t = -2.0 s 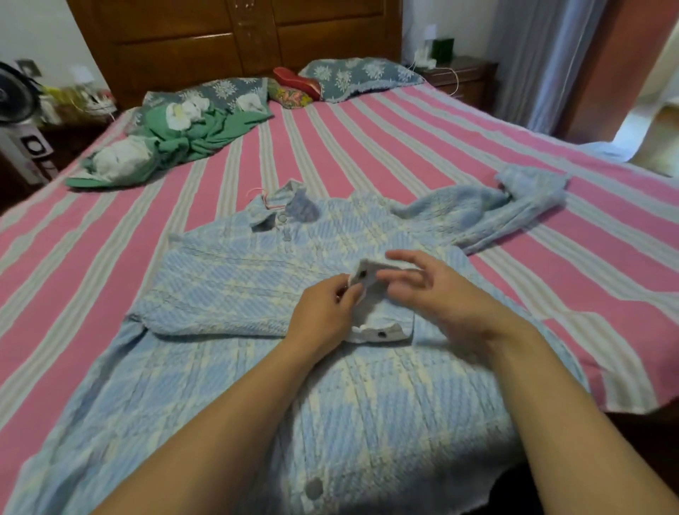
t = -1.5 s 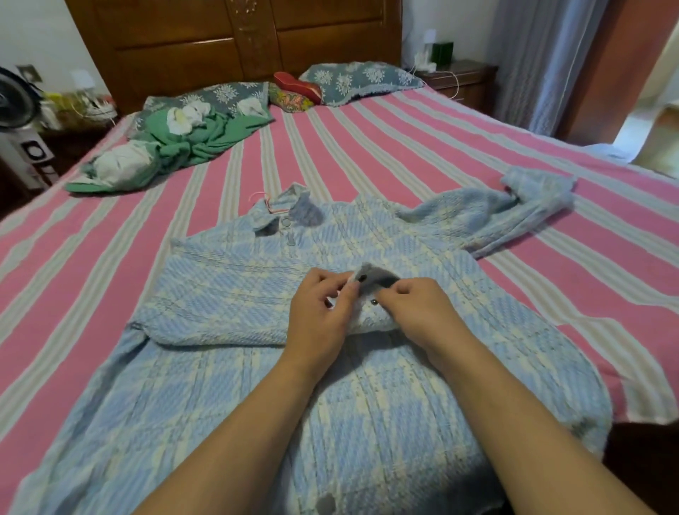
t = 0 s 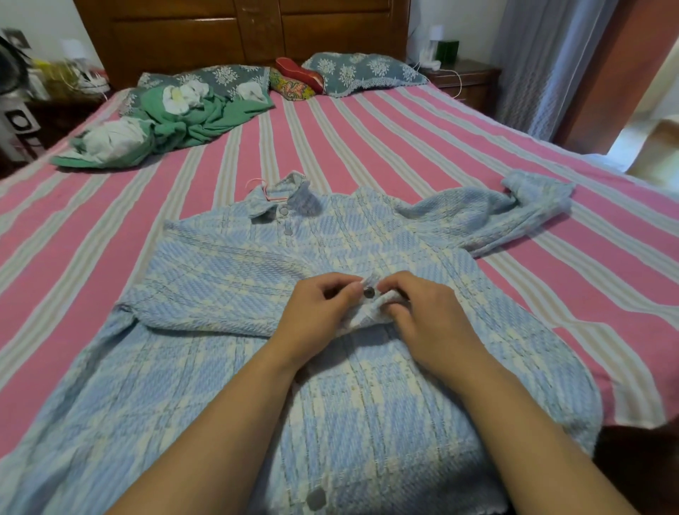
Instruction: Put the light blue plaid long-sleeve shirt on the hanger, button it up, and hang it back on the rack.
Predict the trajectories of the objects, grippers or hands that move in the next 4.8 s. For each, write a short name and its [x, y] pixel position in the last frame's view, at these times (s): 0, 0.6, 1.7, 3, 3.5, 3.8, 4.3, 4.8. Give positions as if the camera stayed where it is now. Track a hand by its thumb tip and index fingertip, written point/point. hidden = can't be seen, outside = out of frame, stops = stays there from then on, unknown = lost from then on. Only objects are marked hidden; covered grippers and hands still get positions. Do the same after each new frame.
light blue plaid shirt: [329, 361] [330, 367] [327, 372] [343, 346] [309, 360] [299, 368] [268, 378] [244, 364]
left hand: [361, 282]/[369, 285] [376, 304]/[379, 294] [370, 324]/[371, 310] [328, 304]/[345, 314] [138, 315]/[127, 289] [187, 346]/[174, 297] [102, 412]/[58, 441] [116, 492]/[99, 509]
right hand: [386, 302]/[376, 291] [385, 304]/[395, 307] [368, 321]/[382, 326] [503, 200]/[502, 183] [431, 320]/[422, 318] [282, 336]/[291, 265] [284, 340]/[261, 332] [145, 442]/[141, 394]

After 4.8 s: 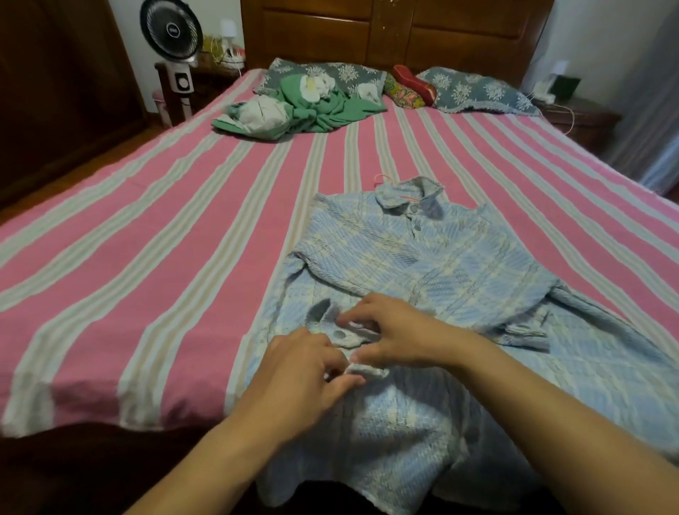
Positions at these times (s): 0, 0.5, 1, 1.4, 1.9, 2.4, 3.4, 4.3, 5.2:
light blue plaid shirt: [435, 319] [445, 319] [434, 329] [439, 331] [445, 330] [448, 330] [447, 330] [432, 222] [464, 191]
pink hanger: [397, 191] [397, 191] [397, 191] [397, 191] [397, 191] [397, 191] [397, 191] [410, 151] [433, 109]
left hand: [366, 374]/[333, 385] [332, 315]/[331, 338] [320, 339]/[320, 338] [351, 348]/[336, 342] [356, 346]/[342, 367] [358, 339]/[361, 342] [380, 245]/[365, 259] [388, 140]/[369, 132] [447, 87]/[438, 106]
right hand: [348, 353]/[337, 320] [365, 294]/[359, 295] [353, 349]/[349, 338] [394, 357]/[363, 350] [392, 352]/[363, 334] [386, 354]/[361, 321] [491, 236]/[472, 235] [482, 167]/[477, 178] [522, 152]/[516, 122]

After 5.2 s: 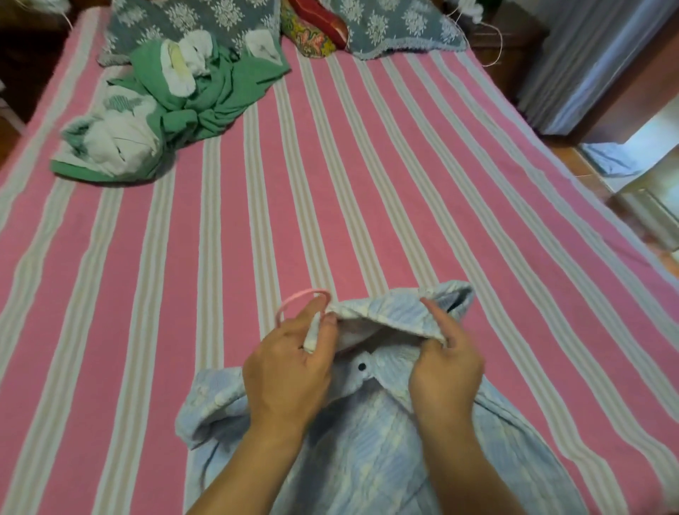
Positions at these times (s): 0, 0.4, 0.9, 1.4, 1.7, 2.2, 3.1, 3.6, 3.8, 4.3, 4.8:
light blue plaid shirt: [366, 446] [364, 509] hidden hidden hidden hidden hidden hidden hidden hidden hidden
pink hanger: [321, 303] [334, 381] hidden hidden hidden hidden hidden hidden hidden hidden hidden
left hand: [330, 314]/[327, 293] [315, 372]/[326, 350] unknown
right hand: [429, 341]/[420, 298] [435, 347]/[412, 364] unknown

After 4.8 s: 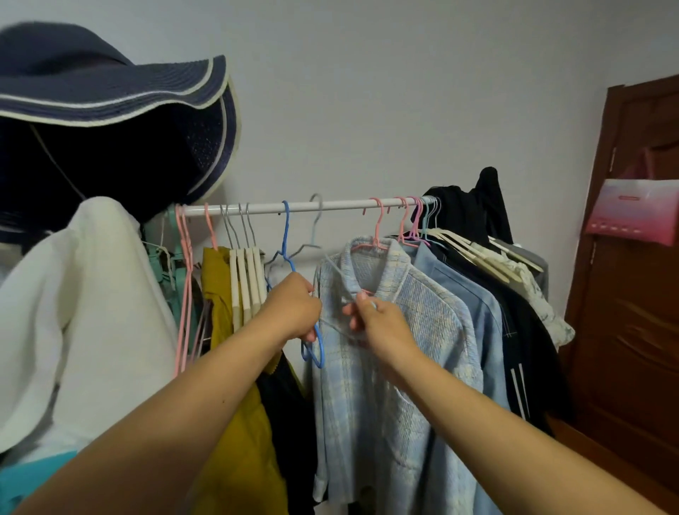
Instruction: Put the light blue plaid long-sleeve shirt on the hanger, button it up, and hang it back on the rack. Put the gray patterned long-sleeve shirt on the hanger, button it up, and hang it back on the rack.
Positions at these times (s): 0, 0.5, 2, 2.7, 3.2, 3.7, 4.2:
pale blue hanger: [314, 247] [442, 318] hidden hidden hidden hidden hidden
left hand: [307, 302]/[311, 289] [447, 266]/[443, 267] unknown
right hand: [360, 293]/[344, 316] [527, 361]/[496, 379] unknown

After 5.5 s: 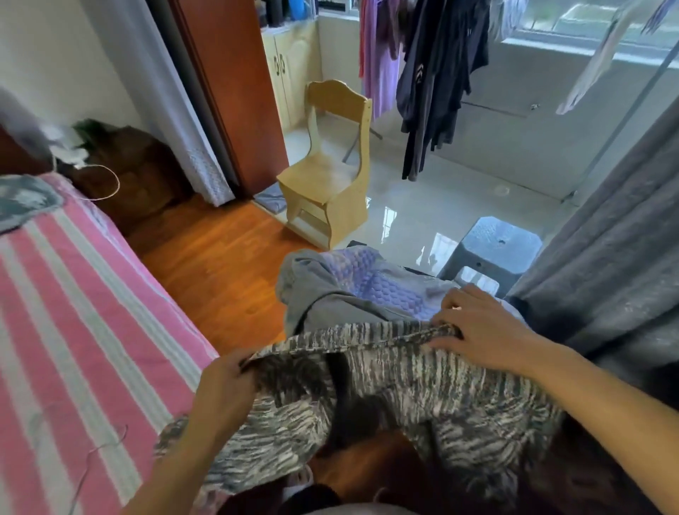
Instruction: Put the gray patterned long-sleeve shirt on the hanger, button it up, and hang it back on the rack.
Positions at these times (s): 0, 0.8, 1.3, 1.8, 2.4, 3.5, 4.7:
gray patterned shirt: [377, 393] [237, 452] hidden outside outside hidden outside
left hand: [261, 368]/[276, 358] outside unknown
right hand: [428, 340]/[430, 321] outside/[343, 439] unknown

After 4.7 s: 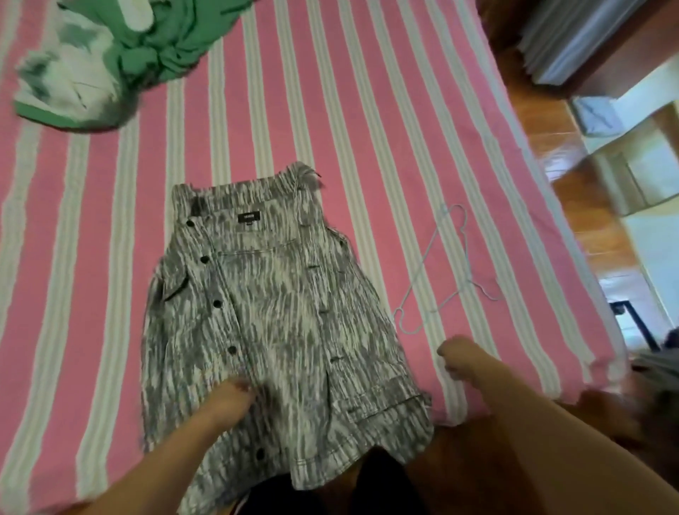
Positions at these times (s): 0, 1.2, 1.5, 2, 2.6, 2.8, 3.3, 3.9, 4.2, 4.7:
pale blue hanger: [450, 274] [307, 231] [280, 221] [272, 225] [255, 220] [255, 220] [255, 220] [226, 179] [240, 179] [240, 179]
gray patterned shirt: [278, 334] [264, 296] [240, 287] [237, 301] [253, 278] [261, 283] [232, 265] [237, 265] [246, 268] [246, 266]
left hand: [251, 387]/[247, 382] [155, 277]/[158, 278] [252, 278]/[259, 288] [46, 354]/[49, 349] [227, 248]/[221, 227] [220, 245]/[212, 225] [219, 238]/[215, 221] [125, 244]/[129, 238] [211, 232]/[207, 212] [216, 244]/[199, 227]
right hand: [444, 356]/[443, 355] [343, 264]/[334, 241] [294, 251]/[281, 227] [278, 245]/[270, 224] [287, 214]/[299, 200] [321, 203]/[337, 203] [247, 256]/[230, 249] [278, 186]/[283, 190] [258, 189]/[269, 182] [262, 172]/[261, 167]

